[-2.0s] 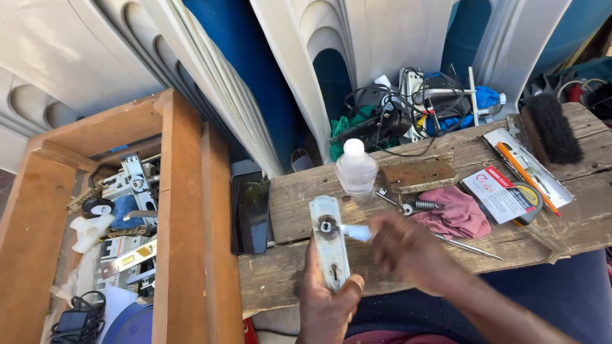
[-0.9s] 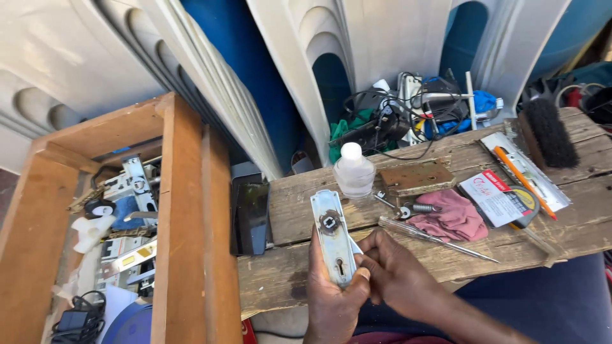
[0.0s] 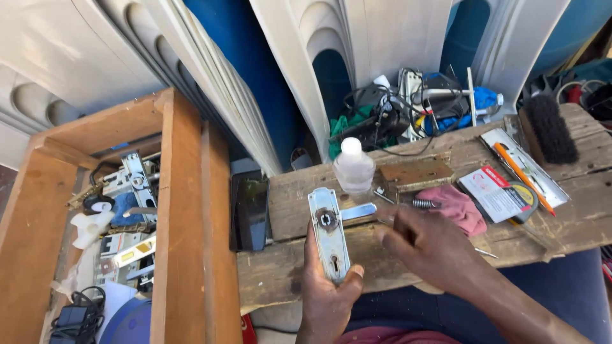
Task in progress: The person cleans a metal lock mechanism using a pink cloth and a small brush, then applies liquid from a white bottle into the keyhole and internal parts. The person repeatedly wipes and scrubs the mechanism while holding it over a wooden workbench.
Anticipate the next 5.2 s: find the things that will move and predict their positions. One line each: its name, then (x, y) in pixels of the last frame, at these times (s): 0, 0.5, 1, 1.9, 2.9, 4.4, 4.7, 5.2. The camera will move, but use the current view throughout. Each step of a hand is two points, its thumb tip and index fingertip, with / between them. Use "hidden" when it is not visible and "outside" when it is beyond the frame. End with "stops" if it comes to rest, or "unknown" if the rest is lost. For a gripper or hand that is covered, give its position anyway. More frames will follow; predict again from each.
silver door handle with backplate: (330, 234) (322, 244) (327, 229) (325, 245) (306, 234) (335, 251) (335, 259) (335, 261)
left hand: (359, 271)/(318, 223) (350, 273)/(310, 228) (353, 261)/(312, 219) (348, 276)/(311, 231) (341, 263)/(298, 224) (357, 276)/(326, 237) (361, 284)/(330, 244) (362, 287)/(340, 244)
right hand: (379, 243)/(385, 231) (396, 293)/(387, 310) (378, 313)/(355, 317) (374, 297)/(342, 269) (366, 343)/outside (371, 257)/(368, 232) (369, 260)/(365, 248) (368, 261)/(365, 253)

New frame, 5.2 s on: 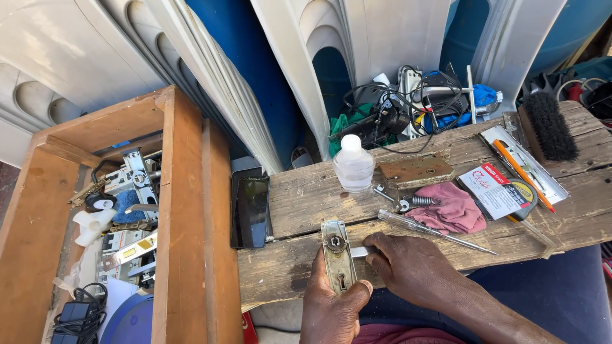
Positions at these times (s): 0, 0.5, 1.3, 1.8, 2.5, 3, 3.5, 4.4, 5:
silver door handle with backplate: (338, 256) (340, 260) (328, 247) (328, 248) (329, 242) (322, 246) (343, 248) (337, 238) (329, 234)
left hand: (366, 281)/(343, 239) (365, 286)/(339, 239) (348, 284)/(308, 230) (350, 283)/(312, 232) (352, 276)/(317, 225) (353, 279)/(319, 231) (363, 285)/(334, 225) (361, 277)/(327, 224) (358, 272)/(322, 220)
right hand: (372, 256)/(368, 248) (369, 259)/(369, 253) (357, 291)/(333, 252) (359, 270)/(348, 266) (354, 255)/(358, 271) (366, 227)/(380, 251) (367, 228)/(362, 237) (353, 248)/(350, 268) (357, 239)/(356, 260)

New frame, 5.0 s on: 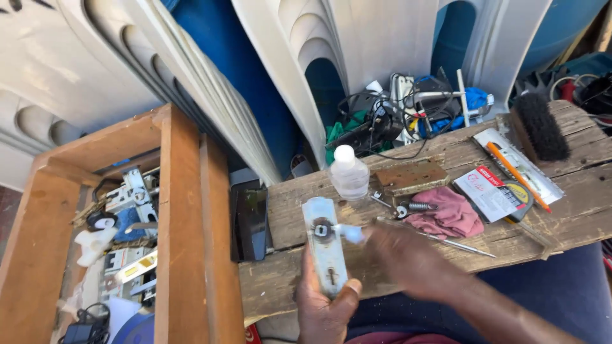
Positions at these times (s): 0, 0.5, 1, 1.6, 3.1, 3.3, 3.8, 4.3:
silver door handle with backplate: (325, 247) (328, 248) (328, 244) (329, 243) (340, 255) (333, 251) (335, 261) (335, 262)
clear plastic bottle with white cap: (348, 175) (348, 175) (348, 175) (348, 175) (348, 175) (348, 175) (348, 175) (364, 173)
left hand: (355, 284)/(318, 232) (347, 279)/(326, 238) (328, 258)/(346, 247) (337, 260)/(343, 243) (358, 275)/(334, 251) (351, 272)/(325, 253) (353, 287)/(336, 265) (350, 285)/(342, 259)
right hand: (352, 251)/(353, 271) (371, 232)/(390, 254) (348, 266)/(369, 267) (360, 234)/(381, 251) (366, 237)/(362, 228) (354, 287)/(363, 299) (352, 204)/(379, 152) (361, 195)/(371, 166)

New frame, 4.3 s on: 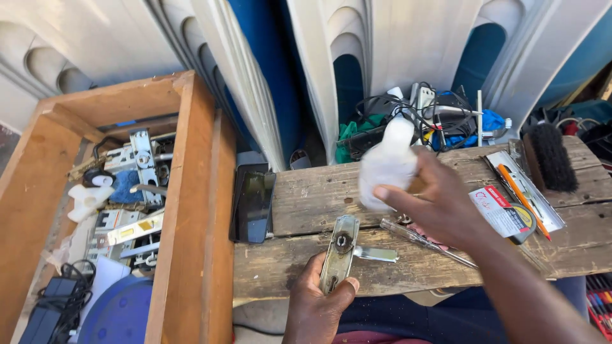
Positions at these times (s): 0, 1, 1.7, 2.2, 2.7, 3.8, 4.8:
silver door handle with backplate: (339, 253) (361, 255) (356, 257) (360, 260) (363, 260) (361, 257) (370, 259)
clear plastic bottle with white cap: (388, 168) (476, 256) (482, 258) (483, 257) (486, 255) (484, 261) (473, 255)
left hand: (352, 278)/(345, 252) (371, 284)/(353, 243) (367, 284)/(369, 257) (370, 287)/(372, 261) (374, 291)/(375, 260) (372, 286)/(371, 260) (383, 291)/(359, 247)
right hand: (380, 190)/(392, 164) (453, 243)/(431, 222) (452, 244)/(439, 219) (451, 244)/(436, 221) (455, 242)/(439, 213) (452, 255)/(436, 227) (446, 250)/(433, 220)

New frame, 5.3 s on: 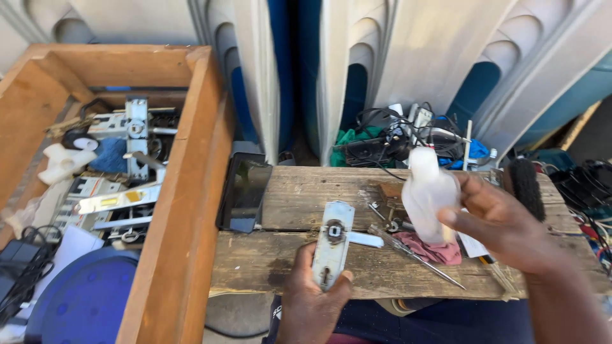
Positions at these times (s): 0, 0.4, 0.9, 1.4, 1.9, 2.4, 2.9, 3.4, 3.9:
silver door handle with backplate: (333, 245) (316, 244) (323, 244) (307, 239) (309, 237) (310, 237) (318, 240) (312, 244) (314, 246)
clear plastic bottle with white cap: (430, 198) (390, 174) (361, 181) stops
left hand: (347, 273)/(330, 250) (333, 269)/(317, 259) (340, 274)/(326, 269) (326, 266)/(314, 256) (329, 263)/(316, 253) (330, 263)/(315, 255) (334, 268)/(320, 258) (327, 271)/(313, 263) (331, 270)/(316, 257)
right hand: (442, 215)/(433, 193) (385, 194)/(400, 164) (377, 193)/(390, 147) (361, 301)/(340, 303) (349, 324)/(339, 325) (338, 326)/(331, 326) (344, 288)/(334, 245) (376, 265)/(367, 231) (369, 261)/(360, 224)

